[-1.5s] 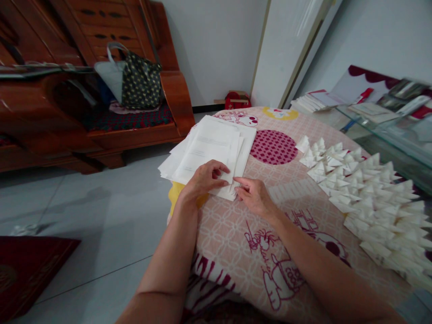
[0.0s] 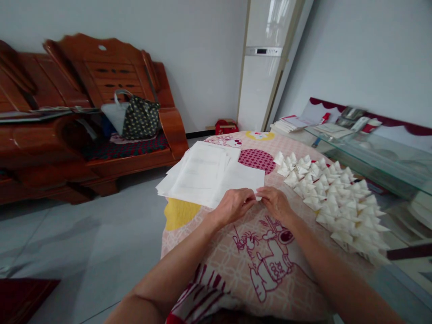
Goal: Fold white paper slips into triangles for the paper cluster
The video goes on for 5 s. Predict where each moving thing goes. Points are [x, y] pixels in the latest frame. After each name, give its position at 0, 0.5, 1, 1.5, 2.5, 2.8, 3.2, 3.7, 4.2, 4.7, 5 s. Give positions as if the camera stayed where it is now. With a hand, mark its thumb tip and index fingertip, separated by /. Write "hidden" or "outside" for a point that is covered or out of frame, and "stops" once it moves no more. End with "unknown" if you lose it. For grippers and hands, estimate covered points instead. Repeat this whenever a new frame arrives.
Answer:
white printed paper slip: [244, 182] [259, 185] [259, 188] [260, 193] stops
left hand: [254, 202]/[254, 205] [236, 195]/[246, 196] [240, 208]/[246, 201] [243, 191]/[233, 200] [238, 192]/[241, 183] [238, 192]/[241, 188] [237, 192]/[240, 186] stops
right hand: [263, 198]/[253, 196] [279, 197]/[281, 203] [280, 195]/[283, 203] [281, 201]/[283, 209] [279, 199]/[275, 196] stops

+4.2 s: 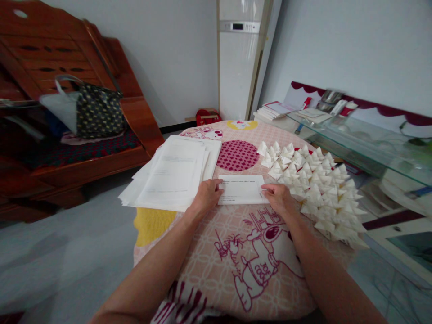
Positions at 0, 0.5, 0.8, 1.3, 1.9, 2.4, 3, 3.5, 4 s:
left hand: [220, 190]/[222, 182] [220, 190]/[222, 181] [220, 190]/[221, 182] [217, 188]/[225, 186] [238, 198]/[242, 187] [241, 201]/[244, 188] stops
right hand: [264, 192]/[260, 188] [264, 192]/[261, 187] [264, 192]/[261, 187] [265, 192]/[261, 187] [264, 192]/[262, 188] [263, 185]/[259, 186] [248, 203]/[244, 203] [259, 204]/[256, 205] [270, 197]/[266, 197]

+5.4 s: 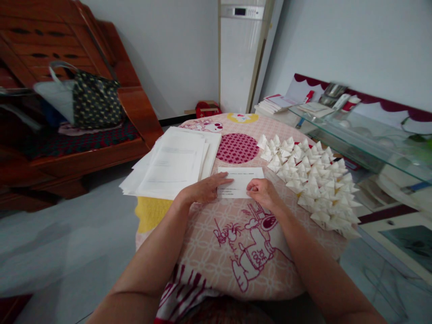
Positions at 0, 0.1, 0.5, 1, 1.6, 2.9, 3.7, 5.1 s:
left hand: [212, 193]/[231, 182] [214, 188]/[230, 179] [219, 181]/[228, 179] [218, 181]/[230, 175] [231, 189]/[231, 190] [222, 182]/[221, 179] [219, 185]/[218, 178] [218, 183]/[220, 175]
right hand: [249, 193]/[247, 193] [246, 193]/[245, 193] [238, 197]/[235, 198] [250, 187]/[246, 187] [258, 190]/[254, 188] [253, 187]/[248, 181] stops

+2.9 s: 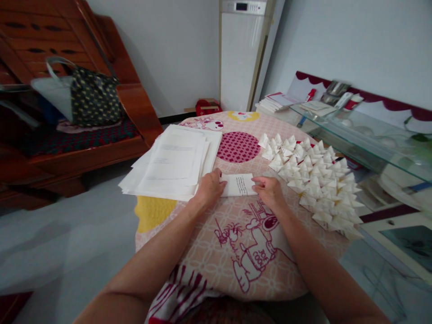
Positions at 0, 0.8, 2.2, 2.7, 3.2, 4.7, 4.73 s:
left hand: [222, 181]/[222, 177] [219, 183]/[219, 176] [219, 182]/[221, 174] [227, 185]/[239, 183] [238, 193]/[241, 182] stops
right hand: [254, 187]/[249, 180] [255, 186]/[250, 181] [254, 184]/[249, 179] [254, 185]/[249, 179] [255, 186]/[253, 180] [257, 182]/[260, 188] [255, 183]/[257, 187]

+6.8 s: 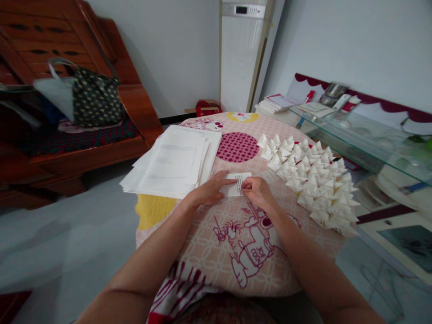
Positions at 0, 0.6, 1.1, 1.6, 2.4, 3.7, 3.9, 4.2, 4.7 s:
white printed paper slip: [237, 184] [238, 183] [237, 184] [237, 184] [241, 187] [240, 208] [244, 214] [258, 200] [256, 198]
left hand: [219, 195]/[236, 182] [222, 188]/[234, 173] [227, 190]/[232, 170] [227, 180]/[229, 167] [243, 192]/[247, 182] [233, 183]/[232, 180] [238, 181]/[239, 182] [219, 161]/[233, 169] [227, 175]/[235, 173]
right hand: [243, 192]/[241, 191] [257, 181]/[254, 183] [248, 184]/[249, 186] [250, 183]/[252, 188] [256, 179]/[254, 176] [258, 176]/[252, 178] [248, 191]/[247, 190] [259, 179]/[256, 179] [258, 180]/[255, 178]

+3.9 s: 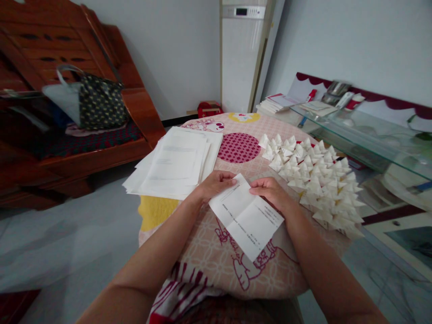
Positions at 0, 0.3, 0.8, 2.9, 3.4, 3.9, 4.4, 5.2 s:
white printed paper slip: [246, 215] [259, 201] [258, 199] [232, 203] [241, 210] [247, 216] [249, 196] [247, 200]
left hand: [239, 182]/[241, 183] [221, 162]/[235, 170] [228, 176]/[236, 173] unknown
right hand: [250, 192]/[249, 191] [260, 180]/[257, 180] [259, 180]/[257, 179] [235, 190]/[234, 199] [248, 175]/[232, 181] [250, 195]/[238, 178] [264, 174]/[253, 166] [257, 191]/[242, 176]

